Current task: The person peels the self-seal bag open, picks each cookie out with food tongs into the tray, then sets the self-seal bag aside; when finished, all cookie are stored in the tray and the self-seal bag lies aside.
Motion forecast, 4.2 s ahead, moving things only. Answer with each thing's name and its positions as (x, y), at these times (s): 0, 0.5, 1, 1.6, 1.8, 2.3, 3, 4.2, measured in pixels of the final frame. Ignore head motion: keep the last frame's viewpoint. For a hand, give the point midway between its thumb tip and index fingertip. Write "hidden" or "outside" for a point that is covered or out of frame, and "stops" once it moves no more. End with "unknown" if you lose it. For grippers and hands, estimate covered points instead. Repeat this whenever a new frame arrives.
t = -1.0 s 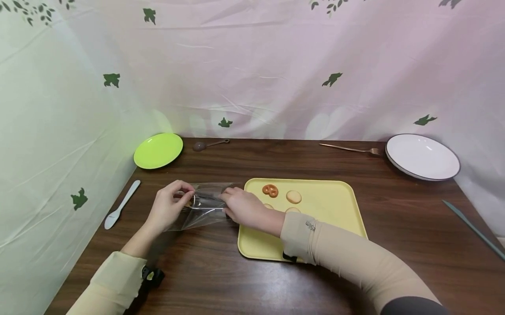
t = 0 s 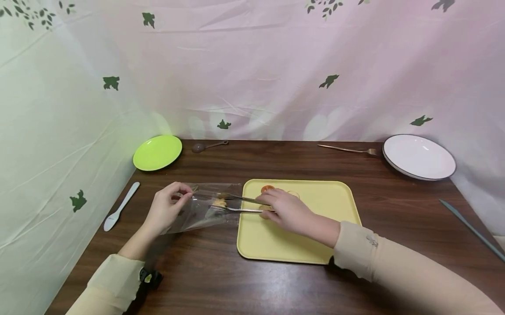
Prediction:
metal food tongs: (249, 205) (281, 205) (265, 205) (275, 201) (279, 203) (285, 212) (327, 200) (389, 200)
flower-shaped cookie: (219, 203) (238, 206) (238, 204) (245, 208) (253, 212) (254, 209) (295, 189) (314, 198)
right hand: (263, 208) (298, 209) (281, 209) (294, 206) (299, 207) (307, 216) (348, 208) (415, 215)

